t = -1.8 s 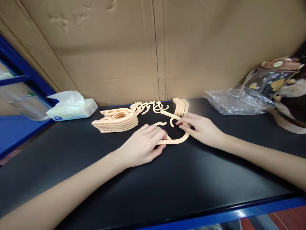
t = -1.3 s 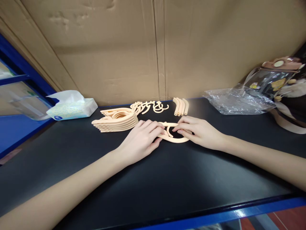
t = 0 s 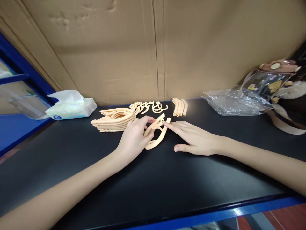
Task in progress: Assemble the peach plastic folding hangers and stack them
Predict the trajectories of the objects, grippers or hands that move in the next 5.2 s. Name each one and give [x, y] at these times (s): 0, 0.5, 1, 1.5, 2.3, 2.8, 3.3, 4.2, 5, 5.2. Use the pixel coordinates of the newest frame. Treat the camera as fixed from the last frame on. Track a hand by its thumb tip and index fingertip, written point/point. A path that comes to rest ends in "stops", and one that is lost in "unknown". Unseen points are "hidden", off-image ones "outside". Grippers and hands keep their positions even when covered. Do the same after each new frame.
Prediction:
peach plastic folding hanger: [155, 133] [154, 132] [152, 133] [151, 135] [152, 137] [157, 135] [158, 133] [163, 133] stops
peach hanger hook piece: hidden [172, 125] [179, 129] [178, 134] [186, 139] [176, 131] [179, 127] [179, 133] stops
left hand: [153, 130]/[156, 123] [149, 128]/[155, 125] [149, 128]/[153, 129] [148, 127]/[150, 132] [153, 131]/[154, 131] [164, 146]/[160, 146] [164, 142]/[161, 143] [165, 141]/[162, 144] [165, 142]/[168, 142] [165, 141]/[168, 141]
right hand: [174, 150]/[163, 123] [176, 134]/[170, 119] [194, 124]/[187, 129] [188, 128]/[181, 134] [181, 131]/[191, 132] [180, 132]/[182, 134] [182, 126]/[186, 129] [177, 137]/[180, 142] [174, 138]/[181, 142] [174, 137]/[182, 142]

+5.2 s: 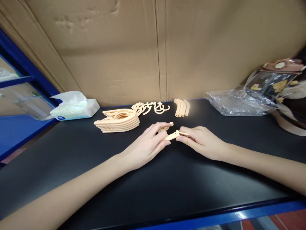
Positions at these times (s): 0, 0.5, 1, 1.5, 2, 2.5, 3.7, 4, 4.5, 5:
peach plastic folding hanger: [167, 134] [168, 135] [168, 135] [169, 136] [169, 136] [169, 136] [170, 138] [170, 137] [167, 141] [162, 142]
peach hanger hook piece: [184, 134] [183, 135] [183, 136] [183, 136] [182, 137] [182, 138] [186, 141] [186, 141] [186, 144] [181, 141]
left hand: [169, 142]/[171, 142] [169, 144]/[169, 146] [170, 144]/[169, 146] [170, 144]/[169, 145] [170, 145]/[170, 145] [170, 145]/[169, 146] [171, 146]/[172, 146] [171, 146]/[171, 146] [164, 140]/[166, 143] [159, 136]/[163, 131]
right hand: [177, 137]/[185, 143] [179, 138]/[185, 143] [179, 140]/[186, 141] [179, 140]/[186, 140] [181, 141]/[188, 139] [180, 140]/[186, 140] [180, 141]/[188, 144] [180, 142]/[188, 144] [180, 146]/[186, 146] [185, 148]/[183, 151]

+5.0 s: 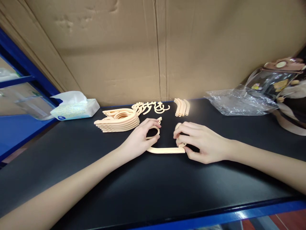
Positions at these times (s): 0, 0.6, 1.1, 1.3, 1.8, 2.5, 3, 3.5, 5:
peach plastic folding hanger: [162, 142] [161, 144] [163, 145] [165, 144] [167, 141] [174, 142] [171, 141] [169, 139] [152, 114]
peach hanger hook piece: [180, 141] [168, 145] [178, 150] [181, 149] [169, 145] [180, 147] [162, 143] [161, 142] [142, 118]
left hand: [159, 136]/[162, 131] [160, 134]/[160, 128] [161, 134]/[162, 130] [160, 133]/[163, 131] [157, 136]/[169, 132] [160, 143]/[171, 132] [170, 154]/[169, 123] [170, 152]/[168, 128] [151, 125]/[148, 99]
right hand: [185, 148]/[182, 151] [180, 166]/[180, 156] [188, 158]/[175, 158] [189, 152]/[176, 154] [186, 137]/[175, 142] [181, 134]/[179, 136] [179, 139]/[174, 137] [178, 132]/[178, 133] [184, 123]/[178, 131]

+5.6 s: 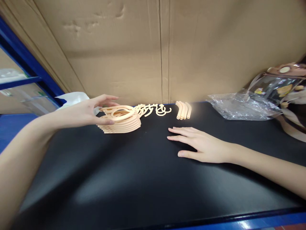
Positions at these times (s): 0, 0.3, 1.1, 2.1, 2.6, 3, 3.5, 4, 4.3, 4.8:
left hand: [117, 120]/[118, 101] [120, 121]/[122, 105] [118, 122]/[120, 103] [107, 123]/[113, 106] [154, 127]/[157, 112] [164, 147]/[165, 129] unknown

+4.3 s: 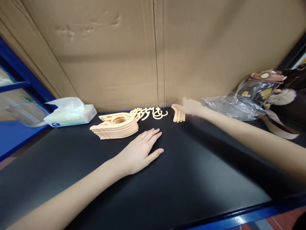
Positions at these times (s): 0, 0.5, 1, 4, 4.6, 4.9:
pair of curved peach hanger arms: [182, 114] [180, 114] [174, 128] [172, 147] stops
right hand: [173, 105]/[183, 104] [176, 109]/[181, 112] [174, 126]/[169, 125] [174, 152]/[171, 147] stops

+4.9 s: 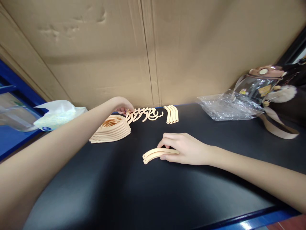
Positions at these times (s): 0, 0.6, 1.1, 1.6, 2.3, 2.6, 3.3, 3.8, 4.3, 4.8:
peach hanger hook piece: [127, 114] [140, 103] [158, 130] [162, 140] [156, 140] [156, 140] [158, 139] [158, 137] stops
peach hanger hook piece: hidden [138, 110] [152, 142] [148, 143] [147, 141] [148, 143] [150, 148] [152, 141] stops
left hand: [135, 117]/[129, 114] [142, 104]/[137, 104] [165, 133]/[162, 134] [162, 130]/[161, 131] [149, 143]/[154, 143] [150, 130]/[149, 131] [152, 133]/[154, 128] [150, 142]/[152, 141] [149, 143]/[153, 143] [148, 144]/[151, 143]
right hand: [162, 159]/[160, 152] [161, 160]/[160, 154] [166, 130]/[163, 126] [171, 132]/[168, 130] [164, 139]/[160, 138] [164, 140]/[160, 137] [165, 139]/[161, 137] [165, 138]/[161, 137] [164, 137]/[158, 138] [166, 136]/[159, 135]

